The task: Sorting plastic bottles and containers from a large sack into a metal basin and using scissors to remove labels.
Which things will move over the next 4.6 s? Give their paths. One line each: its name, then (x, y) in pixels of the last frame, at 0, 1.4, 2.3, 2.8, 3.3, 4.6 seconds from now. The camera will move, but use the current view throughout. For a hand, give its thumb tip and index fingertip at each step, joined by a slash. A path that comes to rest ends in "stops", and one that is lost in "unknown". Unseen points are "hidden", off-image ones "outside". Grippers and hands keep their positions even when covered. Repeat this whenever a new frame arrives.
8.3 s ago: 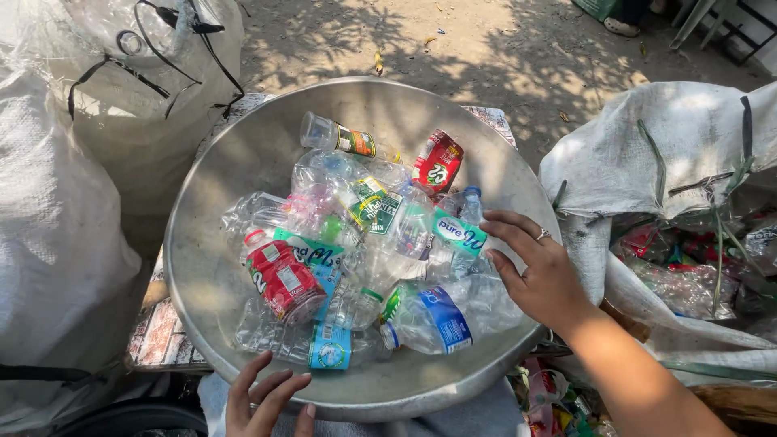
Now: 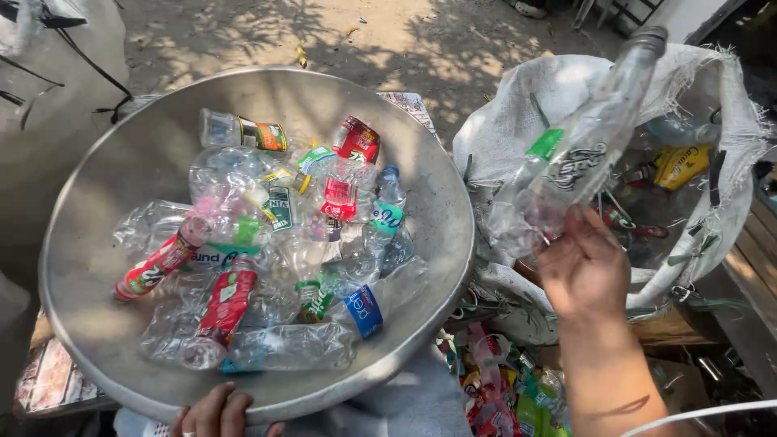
bunch of clear Sprite bottles: (571, 164) (302, 216) stops
white-handled scissors: hidden (432, 308) (432, 308) (432, 308) (432, 301) (368, 298)
crumpled clear unlabeled bottle: (297, 347) (297, 347) (297, 347) (297, 347) (297, 347) (212, 420)
left hand: (285, 418)/(246, 397) outside outside outside outside outside
right hand: (576, 218)/(565, 206) outside outside outside (434, 300)/(437, 295) (352, 353)/(335, 303)

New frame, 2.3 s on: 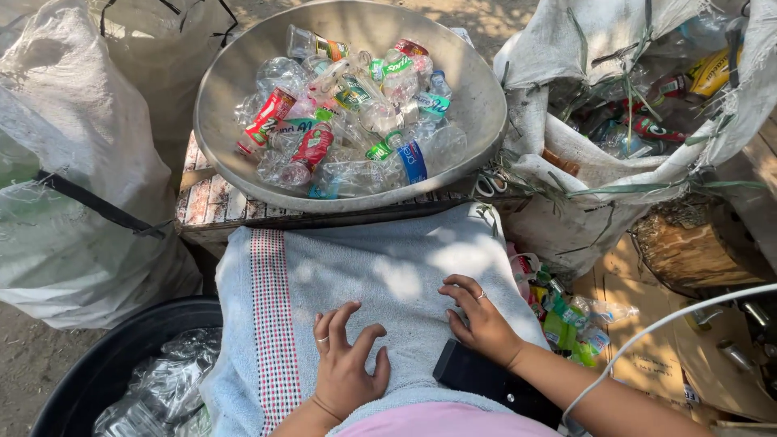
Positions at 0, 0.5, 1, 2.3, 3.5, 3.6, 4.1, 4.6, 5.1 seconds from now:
red-label C2 bottle: (311, 149) (311, 149) (311, 149) (311, 149) (311, 149) (342, 163) (312, 109) (331, 99) (340, 95)
white-handled scissors: (490, 182) (490, 182) (493, 187) (452, 103) (417, 115) (397, 133) (388, 138) (375, 152) (378, 164)
crumpled clear unlabeled bottle: (362, 178) (362, 178) (362, 178) (342, 179) hidden hidden hidden hidden hidden
left hand: (378, 352)/(381, 335) (356, 322)/(359, 315) (354, 307)/(360, 300) (322, 219)/(344, 197) (321, 162)/(308, 153) (338, 157)/(308, 152) (312, 121)/(298, 122) (313, 113)/(326, 101) (352, 138)/(357, 122)
right hand: (449, 315)/(441, 291) (446, 295)/(433, 277) (495, 185)/(498, 184) (438, 140)/(425, 120) (410, 129)/(399, 133) (388, 154)/(385, 153) (378, 158)/(381, 165) (381, 174)/(371, 180) (379, 183)/(377, 188)

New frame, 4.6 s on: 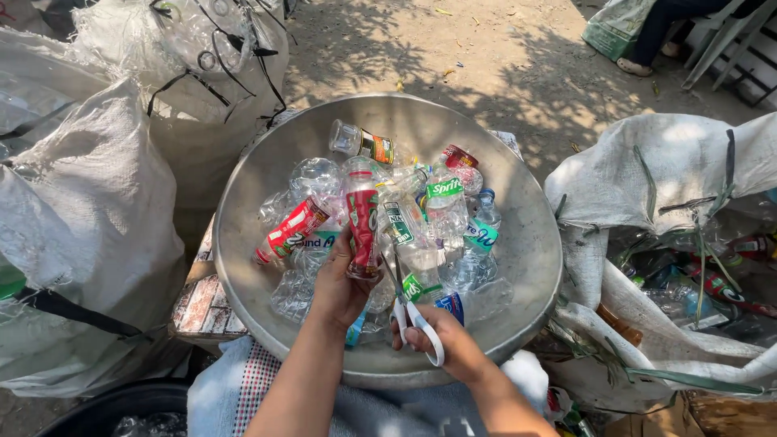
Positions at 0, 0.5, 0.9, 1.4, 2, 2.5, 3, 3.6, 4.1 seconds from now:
red-label C2 bottle: (362, 223) (379, 220) (357, 219) stops
left hand: (340, 240)/(356, 222) (379, 272)/(387, 252) (354, 253)/(351, 232) (346, 253)/(343, 236) (350, 256)/(348, 234) (350, 257)/(348, 236) (351, 259)/(350, 236) (353, 255)/(358, 238) (352, 255)/(357, 240)
right hand: (407, 334)/(394, 330) (403, 338)/(400, 336) (406, 331)/(402, 333) (405, 329)/(401, 342) (408, 325)/(403, 339) (408, 322)/(402, 342) (415, 317)/(405, 340) (400, 333)/(403, 340) (400, 335)/(398, 336)

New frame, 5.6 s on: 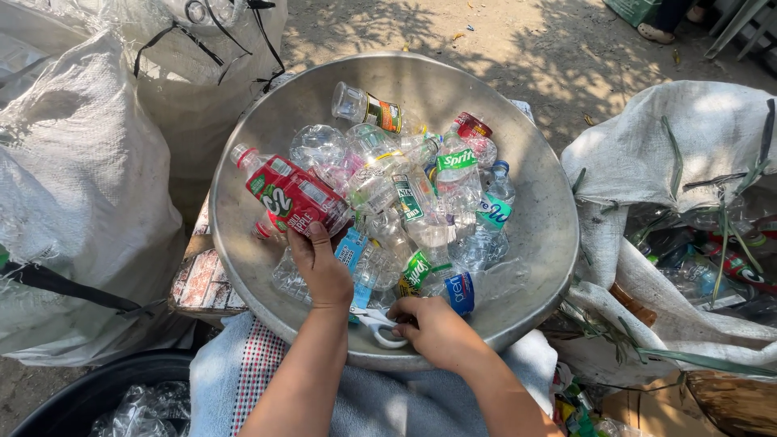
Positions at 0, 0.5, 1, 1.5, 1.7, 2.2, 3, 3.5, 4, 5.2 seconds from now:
red-label C2 bottle: (293, 197) (375, 191) (396, 204) (400, 204) (395, 204) (397, 205) (388, 209) stops
left hand: (313, 226)/(308, 208) (363, 217)/(368, 200) (380, 234)/(383, 213) (383, 234)/(388, 215) (381, 231)/(385, 212) (403, 253)/(395, 222) (397, 262)/(393, 233) (403, 259)/(395, 228) (408, 263)/(400, 236) (410, 257)/(403, 239)
right hand: (400, 331)/(393, 321) (422, 277)/(423, 260) (412, 255)/(408, 249) (415, 255)/(412, 251) (412, 258)/(419, 238) (412, 259)/(416, 243) (412, 260)/(413, 246) (412, 258)/(410, 256) (426, 253)/(424, 253) (415, 256)/(422, 254)

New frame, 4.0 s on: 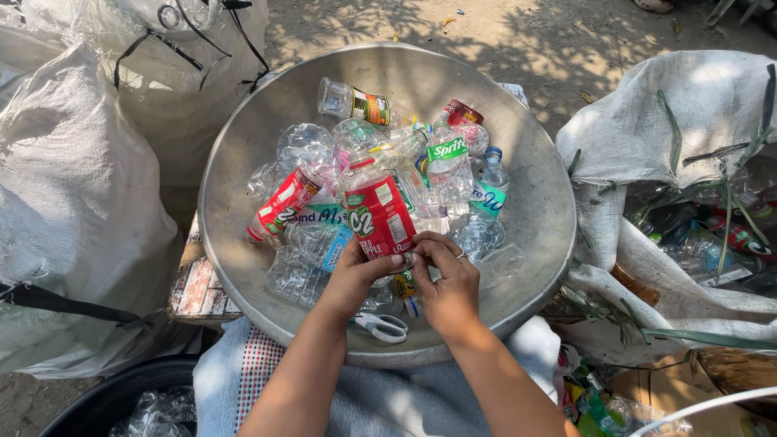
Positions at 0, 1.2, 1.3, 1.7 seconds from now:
red-label C2 bottle: (378, 212) (376, 216) (378, 217) (397, 216)
right hand: (416, 253)/(414, 253) (406, 256)/(412, 254) (407, 256)/(413, 255) (401, 267)/(405, 268)

